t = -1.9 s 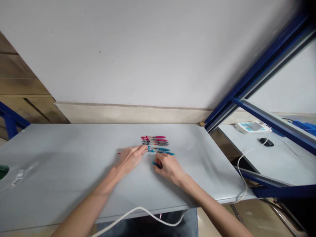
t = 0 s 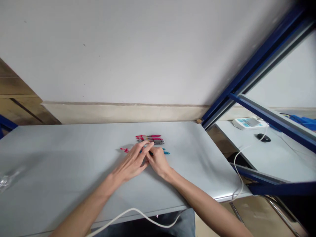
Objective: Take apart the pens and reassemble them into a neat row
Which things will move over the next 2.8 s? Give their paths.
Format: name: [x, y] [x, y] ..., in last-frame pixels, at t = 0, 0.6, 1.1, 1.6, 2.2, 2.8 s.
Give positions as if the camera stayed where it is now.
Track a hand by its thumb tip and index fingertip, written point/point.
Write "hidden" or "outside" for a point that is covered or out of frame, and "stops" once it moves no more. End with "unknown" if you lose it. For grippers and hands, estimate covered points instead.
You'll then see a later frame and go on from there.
red pen part: [125, 150] [143, 157] [147, 161] [148, 161] [151, 157] [146, 155]
left hand: [146, 159]/[153, 144] [146, 157]/[147, 157] [150, 161]/[149, 162] [150, 161]/[150, 161] [151, 159]/[154, 156] [148, 155]/[150, 154]
right hand: [145, 150]/[143, 156] [156, 152]/[158, 162] [160, 157]/[162, 166] [159, 158]/[162, 166] [160, 157]/[160, 158] [160, 155]/[161, 154]

